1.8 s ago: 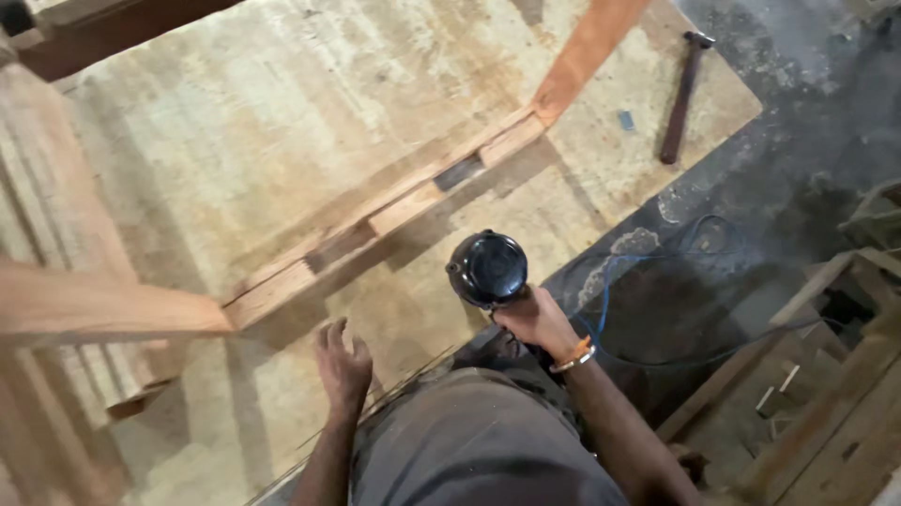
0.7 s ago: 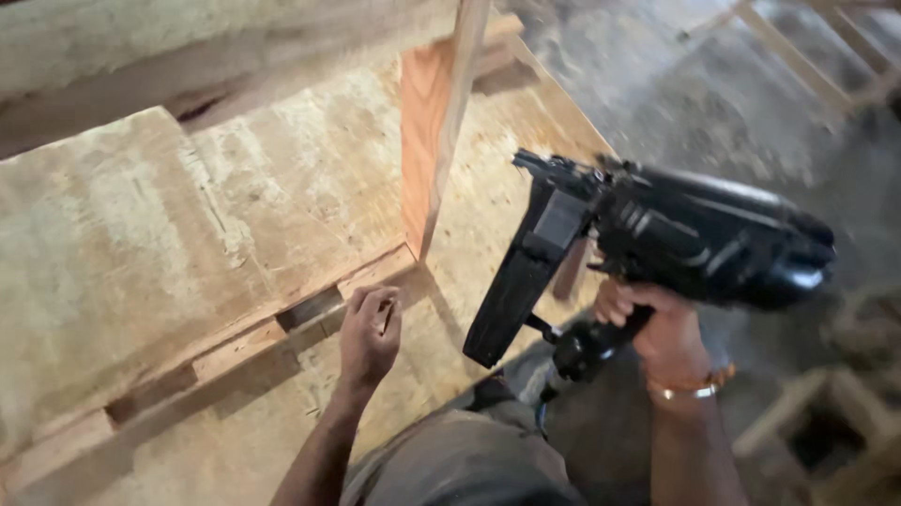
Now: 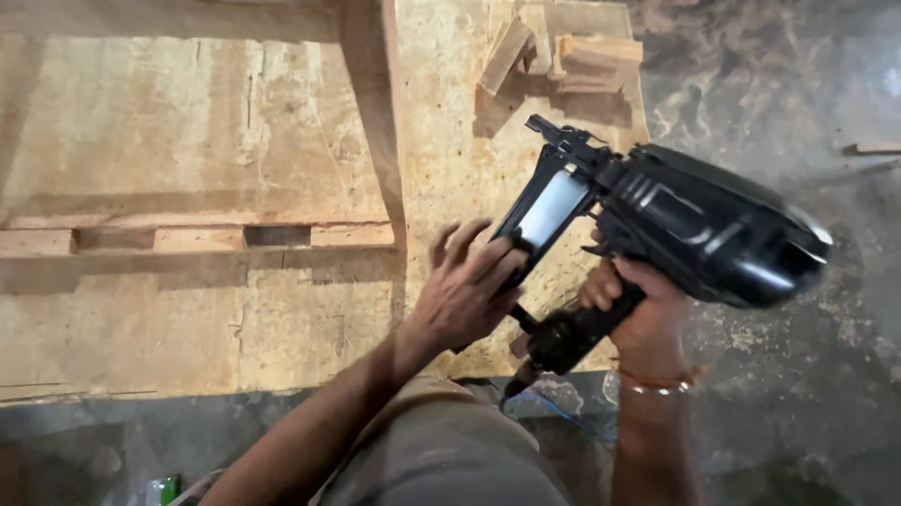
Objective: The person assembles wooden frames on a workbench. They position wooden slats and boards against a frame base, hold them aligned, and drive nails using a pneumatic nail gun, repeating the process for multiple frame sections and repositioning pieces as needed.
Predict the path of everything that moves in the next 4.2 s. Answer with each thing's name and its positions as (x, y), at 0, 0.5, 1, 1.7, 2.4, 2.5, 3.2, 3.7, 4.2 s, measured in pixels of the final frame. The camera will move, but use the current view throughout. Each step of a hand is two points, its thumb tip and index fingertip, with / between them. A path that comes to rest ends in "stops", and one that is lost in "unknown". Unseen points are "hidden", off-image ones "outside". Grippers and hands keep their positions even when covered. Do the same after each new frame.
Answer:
black pneumatic nail gun: (655, 232) (517, 263) (512, 262) (513, 255) (513, 243) (509, 241) (520, 251) (523, 253) (526, 255)
small silver staple strip: (552, 208) (451, 284) (455, 281) (468, 292) (509, 327) stops
left hand: (513, 295)/(517, 260) (445, 340)/(439, 313) (447, 339)/(442, 313) (451, 334)/(446, 309) (445, 289)/(443, 262) (441, 287)/(438, 260) (455, 325)/(449, 302) (462, 329)/(456, 302) (469, 331)/(460, 303)
right hand: (629, 264)/(599, 241) (517, 269)/(504, 271) (491, 315)/(503, 295) (466, 312)/(463, 285) (523, 323)/(523, 297) (513, 314)/(514, 290) (498, 277)/(502, 259) (496, 280)/(506, 275) (489, 294)/(494, 280)

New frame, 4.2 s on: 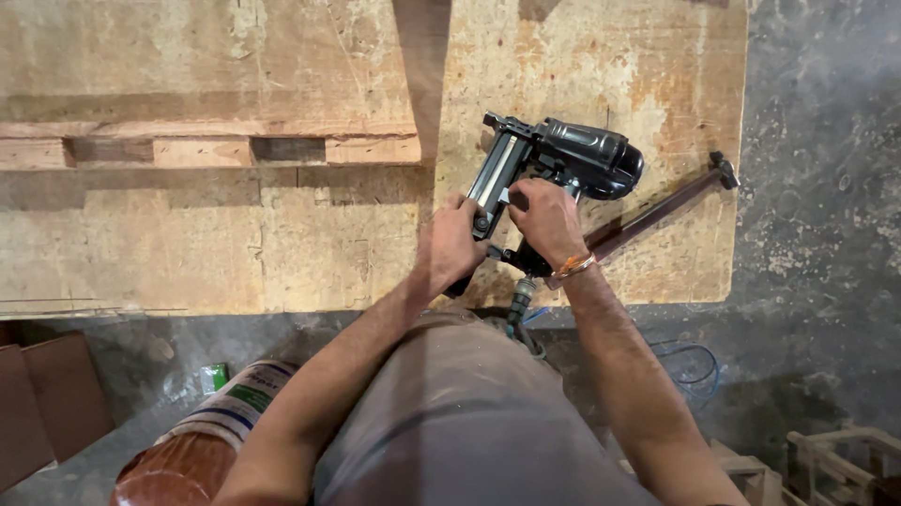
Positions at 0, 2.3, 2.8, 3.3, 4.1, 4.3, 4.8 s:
black pneumatic nail gun: (552, 166) (681, 2) (697, 23) (676, 69) (524, 185) (517, 187) (510, 187)
rectangular wooden frame: (201, 149) hidden hidden (289, 139) (253, 144) (249, 146) (245, 139)
right hand: (508, 208)/(514, 192) (692, 88)/(625, 60) (710, 108)/(671, 93) (660, 149)/(621, 131) (533, 196)/(537, 210) (524, 193)/(530, 209) (521, 194)/(528, 211)

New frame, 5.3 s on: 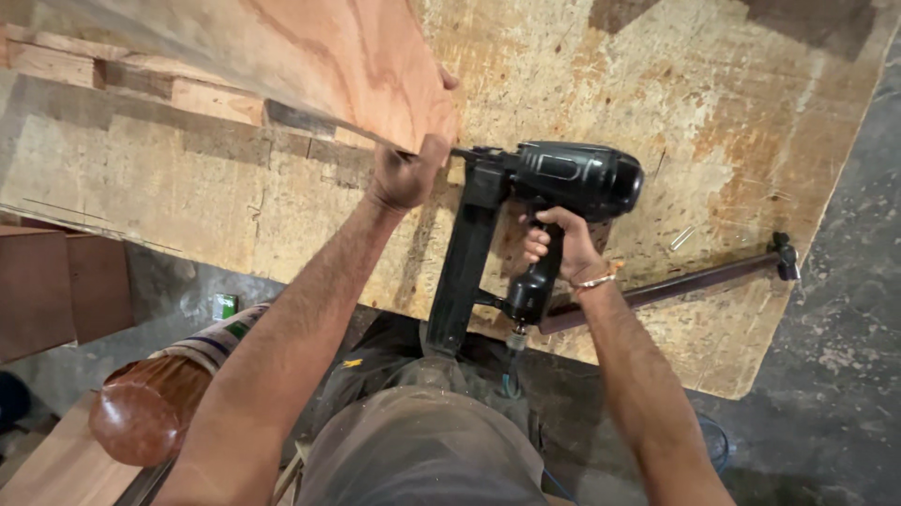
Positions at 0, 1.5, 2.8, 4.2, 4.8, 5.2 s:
black pneumatic nail gun: (532, 197) (262, 153) (281, 240) (84, 399) outside outside
rectangular wooden frame: (225, 98) (70, 78) outside (63, 56) (75, 41) (98, 56)
left hand: (442, 135)/(444, 96) outside outside (51, 1)/outside outside outside
right hand: (543, 212)/(530, 222) (291, 174)/(294, 184) (277, 252)/(280, 261) (216, 277)/(250, 256) (152, 257)/(170, 253) (181, 304)/(201, 306)

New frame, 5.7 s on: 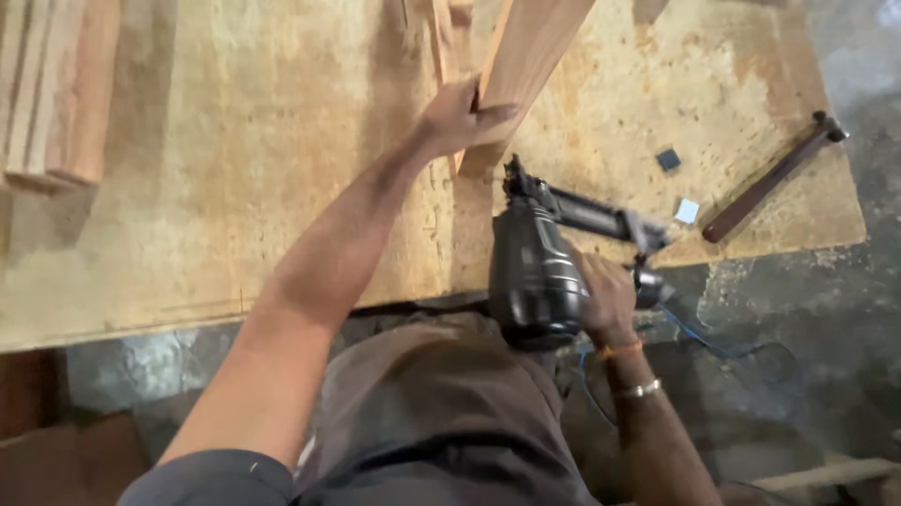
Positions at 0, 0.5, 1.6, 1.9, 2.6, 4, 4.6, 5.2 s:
black pneumatic nail gun: (549, 246) (537, 228) (598, 205) (599, 141) (555, 147) hidden hidden hidden
rectangular wooden frame: (486, 70) (494, 99) (437, 43) (377, 53) (195, 79) hidden outside outside
left hand: (512, 112)/(501, 89) (515, 101)/(497, 76) (457, 154)/(433, 119) (476, 214)/(381, 188) (172, 419)/(128, 459) unknown
right hand: (568, 271)/(574, 240) (554, 252)/(543, 226) (590, 227)/(596, 193) (581, 173)/(591, 138) outside unknown

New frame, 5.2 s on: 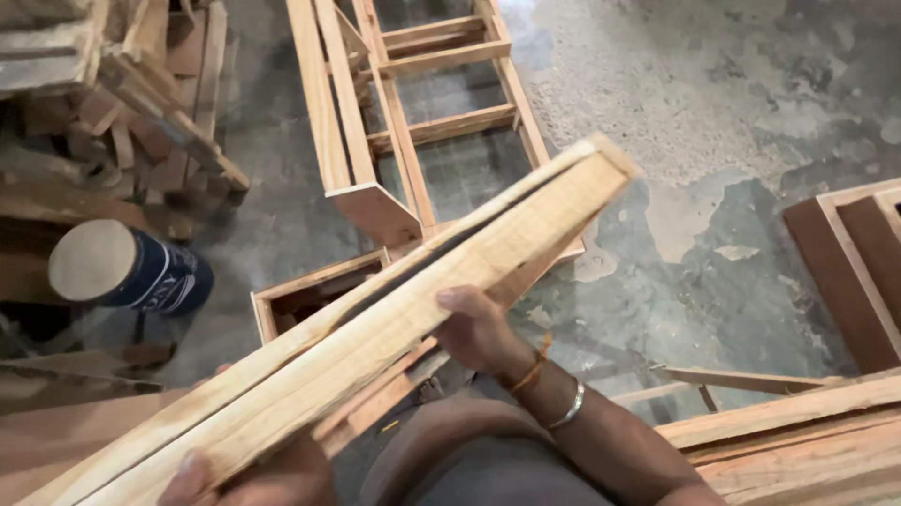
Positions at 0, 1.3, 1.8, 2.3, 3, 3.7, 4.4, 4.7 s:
rectangular wooden frame: (373, 330) (668, 138) (618, 109) (595, 105) (592, 109) (571, 97) (531, 92) (473, 125)
left hand: (225, 370)/(178, 457) outside outside (602, 80)/(589, 79) (629, 94)/(608, 94) (599, 81)/(579, 87) (552, 74)/(534, 79) (518, 53)/(508, 71)
right hand: (444, 294)/(403, 271) outside outside outside outside outside outside outside

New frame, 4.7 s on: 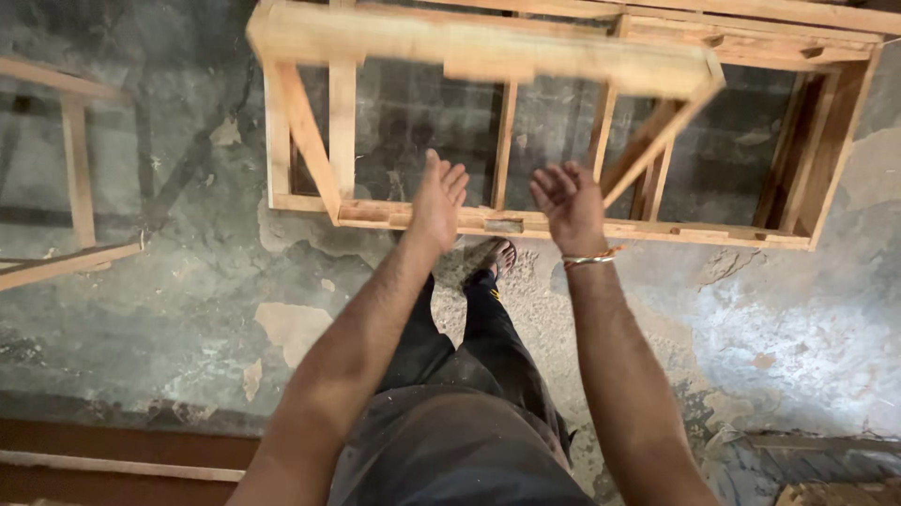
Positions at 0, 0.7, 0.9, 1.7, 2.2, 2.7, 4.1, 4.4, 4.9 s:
left hand: (426, 135)/(452, 146) (450, 205)/(469, 212) (453, 223)/(470, 229) (455, 228)/(473, 237) (442, 227)/(457, 229) (288, 247)/(312, 237) outside outside outside
right hand: (576, 148)/(564, 151) (532, 217)/(518, 216) (511, 240)/(496, 240) (499, 254)/(492, 244) (483, 243)/(473, 230) (344, 253)/(331, 250) outside outside outside

